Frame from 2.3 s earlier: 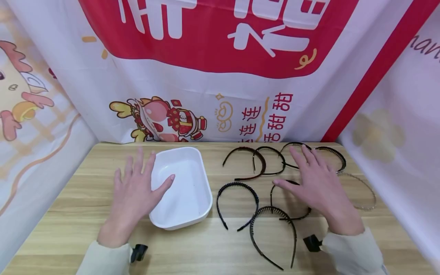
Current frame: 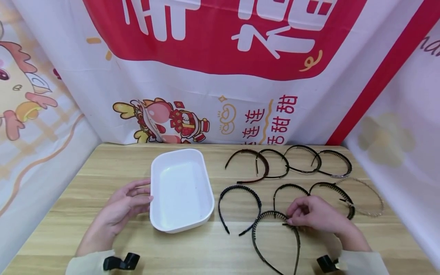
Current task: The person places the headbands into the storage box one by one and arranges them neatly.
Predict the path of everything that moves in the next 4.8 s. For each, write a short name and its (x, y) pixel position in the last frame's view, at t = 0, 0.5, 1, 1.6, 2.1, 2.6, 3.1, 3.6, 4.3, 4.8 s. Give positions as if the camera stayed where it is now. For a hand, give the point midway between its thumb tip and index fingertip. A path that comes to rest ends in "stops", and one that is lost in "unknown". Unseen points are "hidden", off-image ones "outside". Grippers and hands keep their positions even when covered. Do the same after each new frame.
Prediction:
black toothed headband: (276, 238) (276, 237) (276, 234) (273, 221) (270, 211) (252, 193) (221, 176) (193, 179) (182, 186) (178, 188)
right hand: (284, 219) (282, 218) (283, 215) (283, 206) (282, 200) (267, 182) (239, 167) (209, 168) (192, 173) (188, 174)

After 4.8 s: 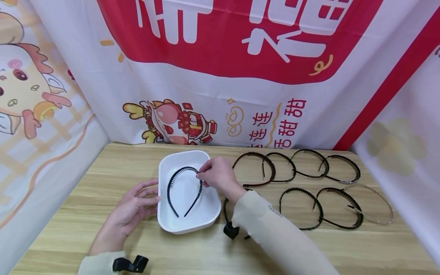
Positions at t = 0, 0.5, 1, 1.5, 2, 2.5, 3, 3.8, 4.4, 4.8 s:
dark navy headband: (236, 210) (236, 210) (236, 210) (236, 210) (236, 210) (236, 210) (236, 210) (236, 210) (249, 211) (249, 211)
right hand: (195, 175) (195, 176) (195, 175) (197, 176) (197, 176) (201, 175) (225, 184) (256, 203) (260, 209) (260, 210)

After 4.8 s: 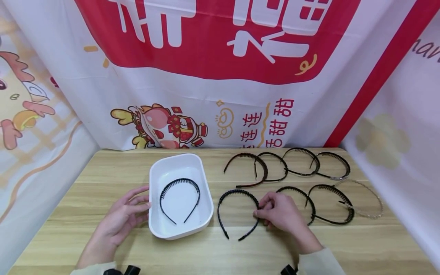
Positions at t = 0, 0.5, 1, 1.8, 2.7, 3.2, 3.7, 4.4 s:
dark navy headband: (239, 212) (239, 211) (239, 212) (239, 211) (240, 210) (241, 207) (241, 202) (222, 185)
right hand: (253, 211) (255, 208) (254, 208) (254, 208) (254, 203) (255, 199) (256, 194) (238, 177)

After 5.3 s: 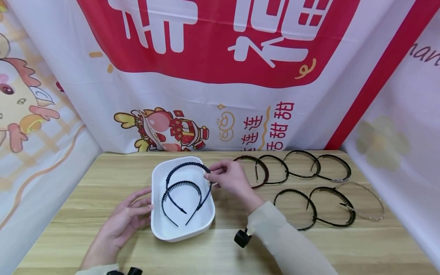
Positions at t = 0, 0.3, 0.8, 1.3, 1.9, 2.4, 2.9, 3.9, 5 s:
dark navy headband: (188, 185) (184, 187) (180, 188) (179, 194) (180, 197) stops
right hand: (204, 173) (198, 174) (193, 175) (190, 179) (191, 180) (193, 183) (190, 179) (208, 181) (291, 193)

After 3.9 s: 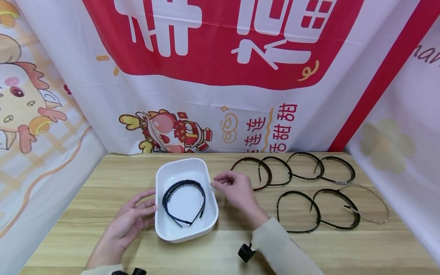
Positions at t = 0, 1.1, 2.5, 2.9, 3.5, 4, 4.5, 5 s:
thin silver headband: (367, 202) (367, 202) (367, 202) (367, 202) (369, 202) (370, 202) (373, 199) (376, 192)
right hand: (211, 182) (294, 195) (375, 216) (372, 218) unknown

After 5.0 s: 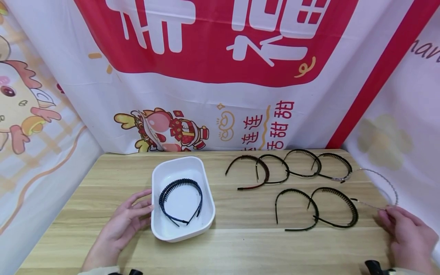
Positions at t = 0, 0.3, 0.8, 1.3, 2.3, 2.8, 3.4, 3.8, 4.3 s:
thin silver headband: (373, 189) (370, 186) (363, 183) (354, 179) (343, 176) (337, 175) (294, 169) (267, 168) (235, 173)
right hand: (383, 203) (380, 201) (373, 197) (364, 194) (355, 193) (351, 190) (310, 178) (284, 173) (252, 174)

